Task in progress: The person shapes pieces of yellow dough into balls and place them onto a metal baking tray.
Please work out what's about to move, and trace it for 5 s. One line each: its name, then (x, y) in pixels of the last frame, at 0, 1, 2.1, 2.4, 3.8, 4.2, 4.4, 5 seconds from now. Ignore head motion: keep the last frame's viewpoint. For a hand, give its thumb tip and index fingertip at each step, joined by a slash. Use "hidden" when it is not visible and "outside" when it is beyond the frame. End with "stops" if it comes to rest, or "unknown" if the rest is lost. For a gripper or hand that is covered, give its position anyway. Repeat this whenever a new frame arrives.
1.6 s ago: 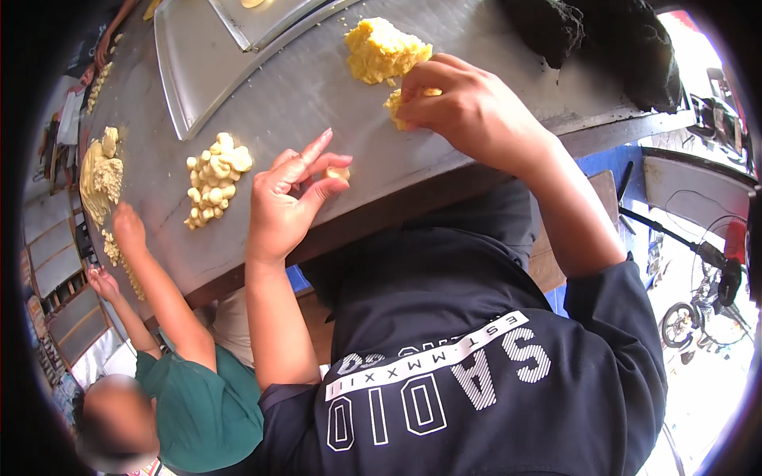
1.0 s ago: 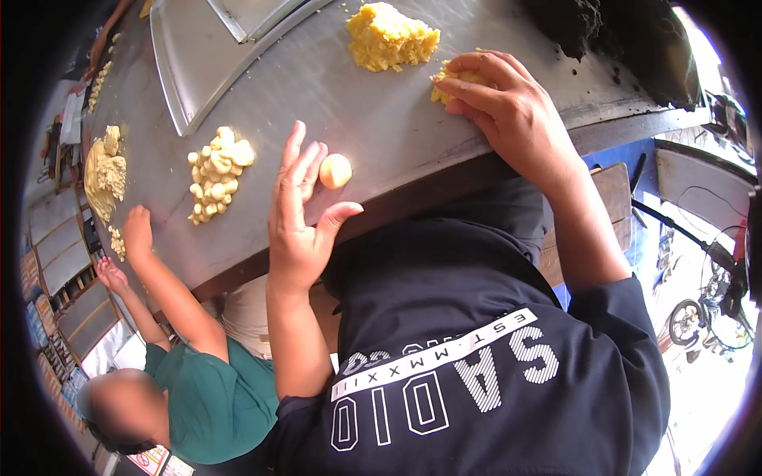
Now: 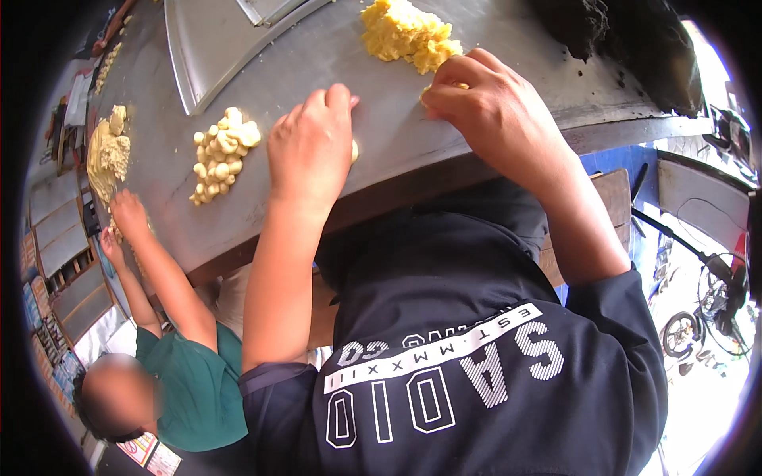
pale yellow dough ball: hidden hidden hidden hidden (238, 114) (239, 115) (232, 114) (333, 143)
small cluster of pale dough pieces: hidden (243, 130) (293, 98) (297, 91) (286, 94) stops
left hand: (349, 106)/(330, 114) (239, 139)/(243, 108) (307, 117)/(277, 106) (315, 93)/(289, 87) (307, 122)/(291, 116) (247, 115)/(235, 103) (230, 112)/(224, 102) (333, 141)/(326, 121)
right hand: (451, 109)/(442, 104) (443, 102)/(440, 77) (447, 107)/(437, 83) (432, 102)/(431, 83) (443, 112)/(442, 93) (444, 113)/(443, 94) (443, 111)/(442, 92) (455, 98)/(451, 80)

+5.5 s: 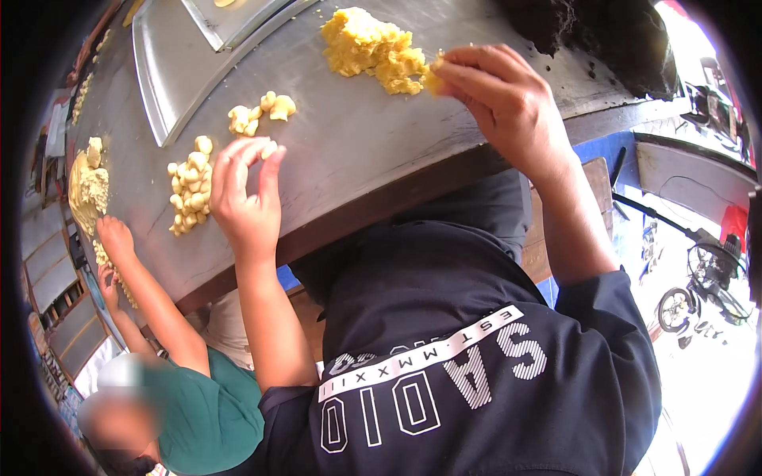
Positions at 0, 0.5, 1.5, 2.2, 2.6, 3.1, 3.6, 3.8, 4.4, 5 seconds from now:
pale yellow dough ball: (269, 150) (296, 169) (301, 170) hidden hidden (305, 173) (304, 153) (318, 171) (332, 203) (310, 161)
small lump of yellow filling: (438, 80) (465, 126) (430, 98) (413, 109) (407, 101) (404, 119) (317, 157) (328, 174) hidden hidden
left hand: (291, 156)/(273, 147) (296, 167)/(288, 153) (308, 173)/(295, 159) (351, 75)/(323, 94) (340, 83)/(329, 98) (286, 170)/(283, 164) (312, 160)/(302, 131) (353, 170)/(330, 158) (385, 208)/(343, 175) (277, 148)/(319, 143)
right hand: (451, 96)/(439, 81) (477, 135)/(465, 126) (432, 125)/(428, 101) (407, 122)/(419, 104) (404, 114)/(404, 104) (416, 137)/(404, 112) (343, 172)/(334, 150) (349, 185)/(334, 167) (337, 186)/(301, 154) (418, 100)/(407, 95)

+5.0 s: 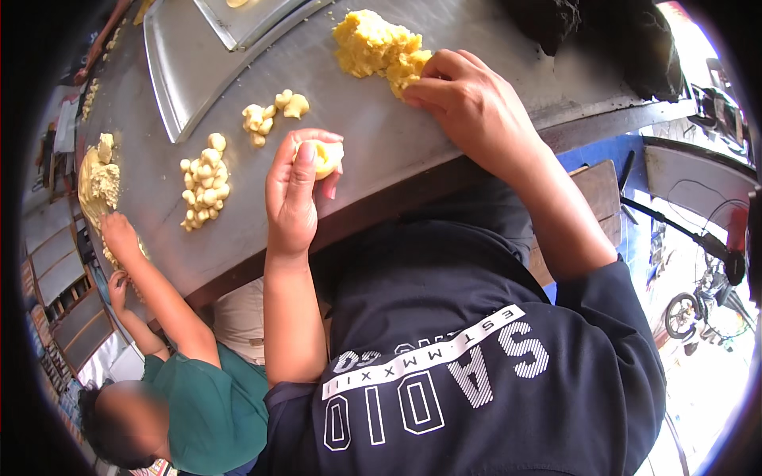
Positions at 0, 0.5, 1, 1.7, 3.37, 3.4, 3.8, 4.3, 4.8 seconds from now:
pale yellow dough ball: (324, 158) (330, 167) (349, 193) (295, 183) (317, 171) (318, 171) (319, 170) (323, 171) hidden
small lump of yellow filling: hidden hidden hidden (400, 83) (410, 91) (415, 91) (413, 78) (424, 104) (419, 97)
left hand: (292, 145)/(333, 141) (379, 185)/(344, 151) (404, 212)/(356, 186) (317, 165)/(328, 186) (322, 181)/(303, 156) (321, 180)/(307, 162) (323, 142)/(310, 141) (314, 153)/(304, 151) (295, 112)/(277, 107)
right hand: (430, 101)/(419, 96) (403, 118)/(400, 109) (365, 180)/(357, 140) (418, 93)/(405, 84) (413, 118)/(398, 103) (423, 113)/(408, 100) (421, 100)/(407, 92) (419, 125)/(415, 113) (431, 113)/(425, 89)

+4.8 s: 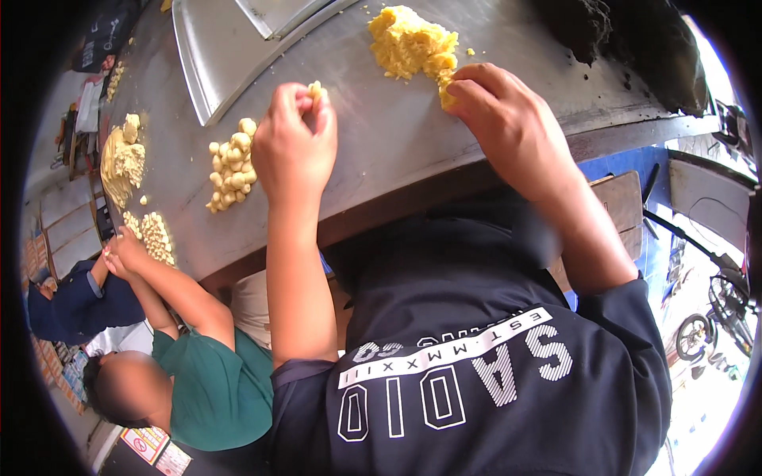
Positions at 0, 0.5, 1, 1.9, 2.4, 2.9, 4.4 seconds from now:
pale yellow dough ball: (316, 92) (315, 127) (341, 153) hidden hidden (346, 161) (348, 165)
small lump of yellow filling: (450, 95) (441, 87) (444, 89) (449, 95) (442, 92) (433, 124) hidden
left hand: (327, 104)/(309, 98) (318, 136)/(312, 122) (355, 159)/(335, 134) (397, 66)/(384, 70) (396, 79)/(388, 90) (331, 157)/(326, 155) (350, 161)/(365, 161)
right hand: (461, 111)/(455, 88) (442, 117)/(448, 100) (441, 116)/(447, 104) (447, 122)/(446, 108) (434, 119)/(439, 108) (442, 142)/(433, 117) (468, 104)/(458, 92)

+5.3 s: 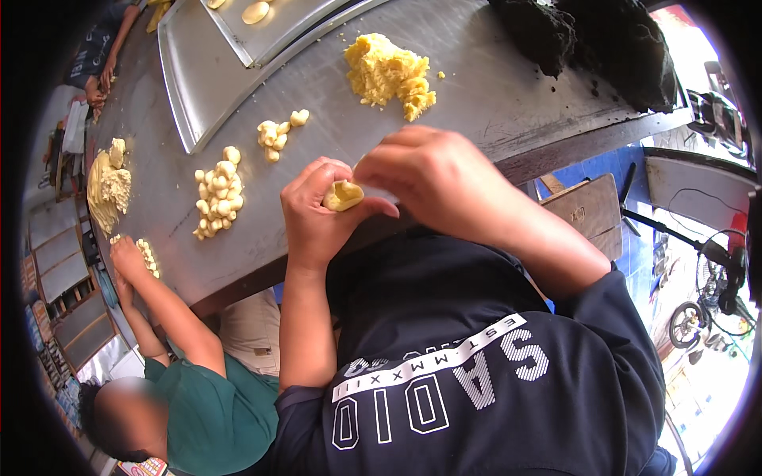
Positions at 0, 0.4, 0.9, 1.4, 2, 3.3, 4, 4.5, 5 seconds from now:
pale yellow dough ball: (343, 195) (350, 206) (301, 202) (325, 174) (343, 183) (320, 182) (331, 180) (335, 180) (339, 183)
small lump of yellow filling: hidden hidden hidden hidden (423, 87) hidden (398, 114) hidden hidden
left hand: (388, 197)/(350, 181) (389, 209)/(357, 192) (339, 193)/(323, 201) (339, 183)/(336, 173) (344, 193)/(341, 145) (323, 176)/(315, 153) (334, 185)/(327, 182) (346, 185)/(331, 183) (340, 141)/(327, 143)
right hand: (383, 187)/(379, 175) (352, 189)/(349, 158) (425, 115)/(415, 114) (389, 137)/(375, 125) (438, 108)/(429, 104) (373, 145)/(374, 120) (395, 142)/(404, 135) (416, 147)/(401, 141) (415, 144)/(403, 144)

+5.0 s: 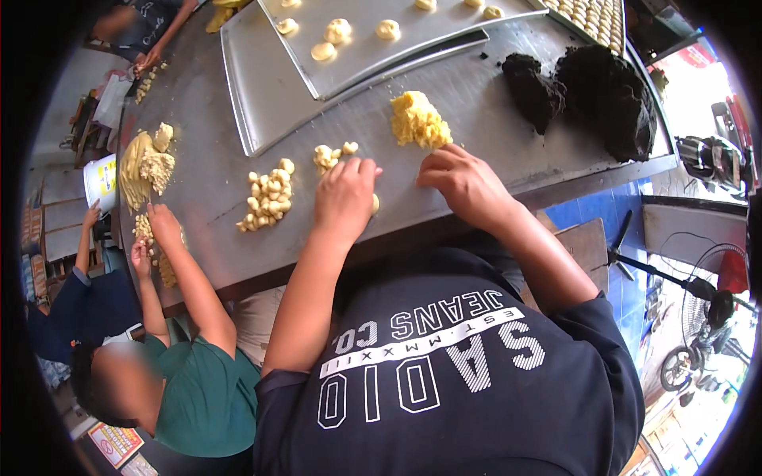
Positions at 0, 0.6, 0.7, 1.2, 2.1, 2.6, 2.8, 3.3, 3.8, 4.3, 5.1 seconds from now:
pale yellow dough ball: (373, 203) (367, 211) (359, 200) (344, 155) hidden hidden hidden hidden hidden hidden hidden
pale yellow dough ball: hidden hidden hidden hidden (338, 198) (350, 200) (355, 201) (354, 203) (352, 205) (363, 187) (372, 223)
small lump of yellow filling: hidden (409, 171) (388, 167) (434, 175) (446, 168) (443, 166) (441, 165) (438, 160) (442, 172) (382, 188) hidden
left hand: (379, 171)/(368, 171) (373, 220)/(360, 198) (371, 219)/(354, 189) (347, 173)/(323, 130) (337, 201)/(337, 190) (359, 211)/(355, 191) (368, 212)/(353, 199) (392, 153)/(380, 159) (342, 198)/(334, 186) (348, 183)/(344, 169) (407, 252)/(381, 217)
right hand: (435, 182)/(427, 181) (417, 184)/(407, 179) (401, 186)/(392, 181) (441, 187)/(433, 176) (447, 178)/(444, 166) (432, 175)/(437, 166) (443, 177)/(446, 167) (441, 175)/(443, 168) (442, 182)/(440, 171) (400, 199)/(387, 186) (381, 207)/(367, 179)

